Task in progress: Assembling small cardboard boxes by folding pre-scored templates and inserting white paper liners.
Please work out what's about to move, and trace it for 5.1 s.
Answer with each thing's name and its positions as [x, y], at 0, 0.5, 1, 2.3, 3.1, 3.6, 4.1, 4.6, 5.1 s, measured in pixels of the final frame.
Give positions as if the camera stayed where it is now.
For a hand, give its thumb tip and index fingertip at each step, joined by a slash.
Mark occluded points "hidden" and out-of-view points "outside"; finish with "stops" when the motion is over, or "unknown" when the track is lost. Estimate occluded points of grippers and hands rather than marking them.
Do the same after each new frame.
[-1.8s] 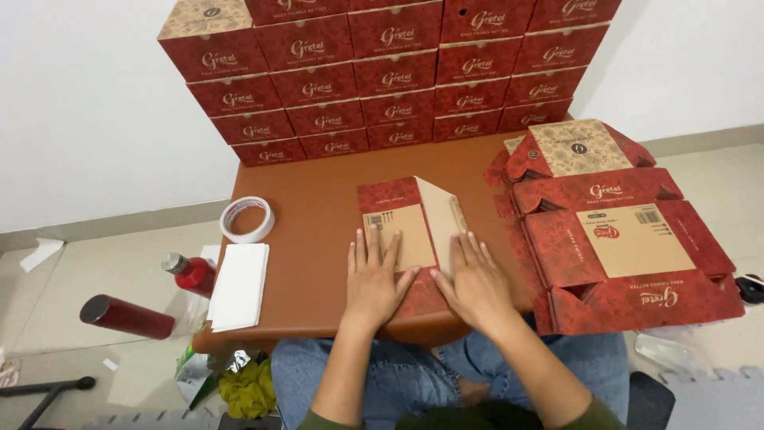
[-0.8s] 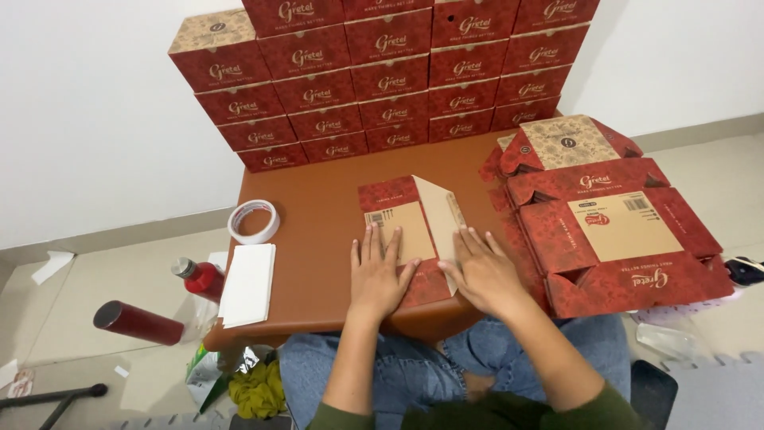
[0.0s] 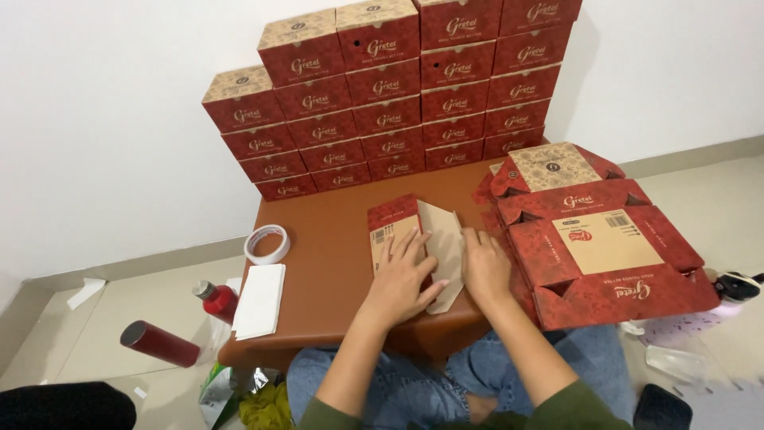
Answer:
red and tan cardboard box: [415, 245] [413, 256] [391, 262] [397, 267] [399, 255] [409, 225] [411, 225] [416, 242] [415, 245]
left hand: [446, 285]/[430, 271] [359, 286]/[349, 270] [357, 276]/[365, 233] [375, 275]/[380, 254] [360, 274]/[354, 246] [412, 286]/[416, 269] [401, 273]/[400, 267] [410, 315]/[408, 305] [419, 314]/[410, 302]
right hand: [468, 249]/[464, 236] [478, 226]/[486, 199] [403, 290]/[409, 255] [400, 248]/[405, 221] [430, 268]/[429, 260] [449, 201]/[445, 185] [461, 263]/[446, 256] [473, 314]/[464, 293] [450, 331]/[443, 300]

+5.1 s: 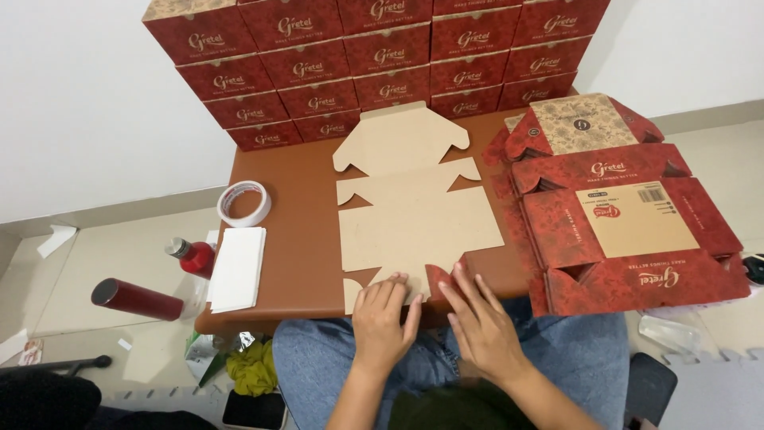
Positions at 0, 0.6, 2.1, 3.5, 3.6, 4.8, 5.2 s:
red and tan cardboard box: [415, 217] [414, 216] [399, 212] [392, 219] [390, 216] [395, 223] [396, 224]
left hand: [416, 296]/[407, 283] [449, 266]/[417, 231] [451, 269]/[431, 235] [449, 272]/[433, 239] [450, 272]/[434, 238] [409, 325]/[391, 261] [382, 311]/[344, 273]
right hand: [450, 315]/[444, 283] [457, 280]/[481, 261] [441, 211]/[436, 187] [420, 160]/[415, 144] [411, 154]/[413, 136] [452, 286]/[453, 244] [449, 283]/[452, 242]

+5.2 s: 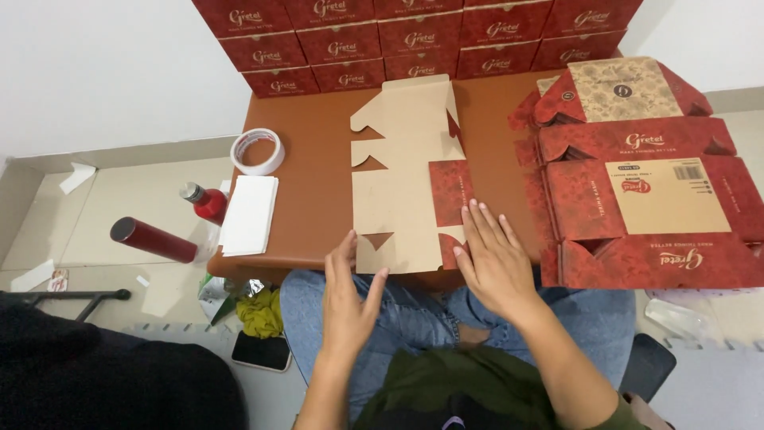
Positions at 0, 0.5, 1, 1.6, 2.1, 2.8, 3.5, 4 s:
red and tan cardboard box: [408, 185] [413, 178] [414, 180] [430, 172] [429, 172] [428, 171] [433, 171] [427, 172]
left hand: [386, 272]/[351, 229] [423, 271]/[416, 234] [417, 253]/[349, 218] [414, 244]/[413, 204] [407, 192]/[371, 165] [404, 188]/[398, 151] [408, 157]/[403, 125] [423, 109]/[407, 108]
right hand: [458, 250]/[465, 209] [458, 251]/[465, 211] [435, 259]/[441, 216] [436, 257]/[422, 220] stops

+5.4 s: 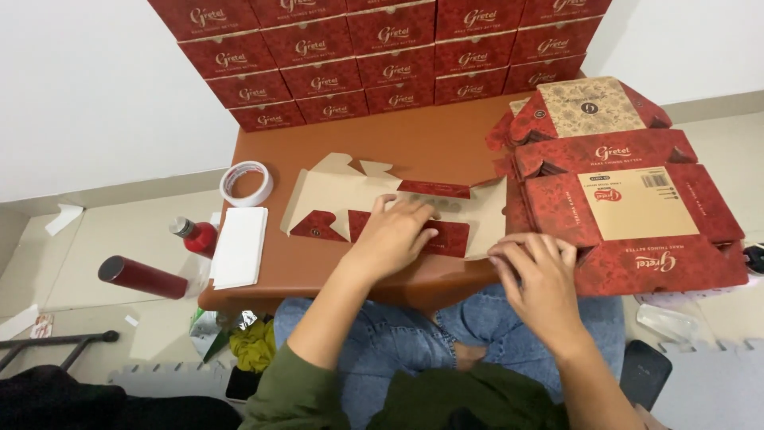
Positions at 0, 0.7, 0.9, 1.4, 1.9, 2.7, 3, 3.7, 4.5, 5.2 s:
red and tan cardboard box: [388, 209] [387, 207] [386, 208] [404, 208] [395, 202] [386, 210] [391, 206] [396, 206] [390, 207] [376, 211]
left hand: [433, 233]/[435, 215] [429, 236]/[433, 237] [431, 234]/[436, 239] [426, 267]/[437, 270] [411, 308]/[406, 277] [356, 282]/[352, 280] [359, 281]/[355, 279] [377, 266]/[376, 265] [382, 265]/[380, 264] [419, 281]/[406, 263]
right hand: [490, 259]/[490, 254] [464, 243]/[462, 242] [460, 246]/[459, 245] [514, 231]/[497, 221] [419, 302]/[414, 298] [401, 247]/[404, 246] [402, 245]/[404, 245] [451, 234]/[448, 211] [433, 228]/[427, 229] [422, 238]/[415, 244]

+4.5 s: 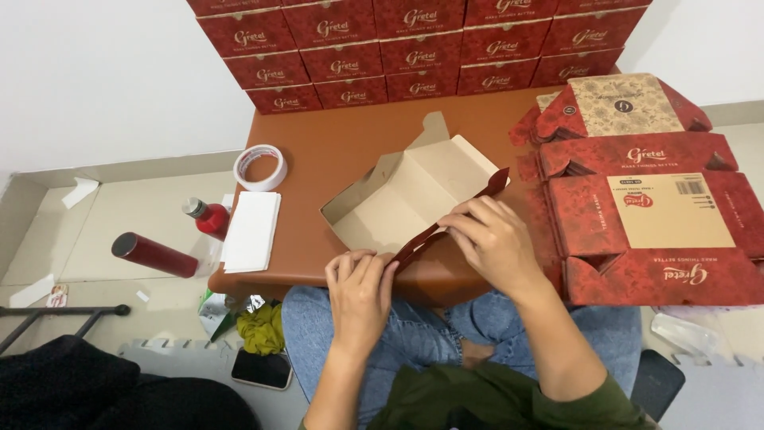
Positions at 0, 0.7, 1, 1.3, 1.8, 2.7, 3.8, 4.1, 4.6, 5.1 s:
red and tan cardboard box: [408, 201] [393, 205] [409, 225] [410, 216] [395, 214] [418, 214] [415, 216] [414, 215] [417, 237] [417, 237]
white paper liner: [252, 231] [252, 231] [252, 231] [252, 231] [252, 231] [252, 231] [252, 231] [240, 227] [312, 197] [432, 208]
left hand: [397, 260]/[395, 259] [435, 279]/[422, 259] [362, 264]/[350, 234] [376, 253]/[386, 232] [328, 221]/[341, 223] [380, 241]/[396, 221] [248, 267]/[238, 254] [241, 265]/[239, 257] [306, 246]/[308, 234] [390, 199]/[390, 169]
right hand: [451, 225]/[445, 226] [439, 234]/[432, 240] [470, 226]/[452, 209] [410, 295]/[413, 270] [420, 279]/[411, 262] [382, 292]/[380, 244] [431, 271]/[420, 252] [430, 271]/[420, 253] [417, 249]/[410, 193] [474, 199]/[462, 160]

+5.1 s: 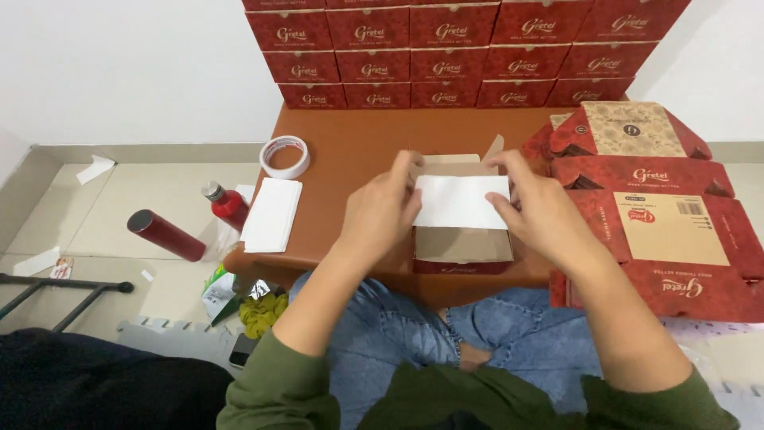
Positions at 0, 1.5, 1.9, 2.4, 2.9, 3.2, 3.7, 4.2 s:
red and tan cardboard box: [462, 233] [476, 212] [475, 209] [469, 242] [469, 242] [469, 239] [473, 237] [466, 238]
white paper liner: [461, 202] [475, 253] stops
left hand: [415, 194]/[419, 165] [431, 153]/[423, 150] [430, 169]/[424, 152] [405, 231]/[408, 187] [410, 234]/[415, 203] [416, 239]/[418, 203] [419, 254]/[415, 208] [415, 248]/[405, 211]
right hand: [494, 203]/[487, 164] [493, 144]/[512, 117] [493, 135]/[490, 115] [537, 245]/[526, 202] [511, 245]/[503, 210] [510, 251]/[509, 214] [520, 237]/[506, 209] [512, 251]/[503, 219]

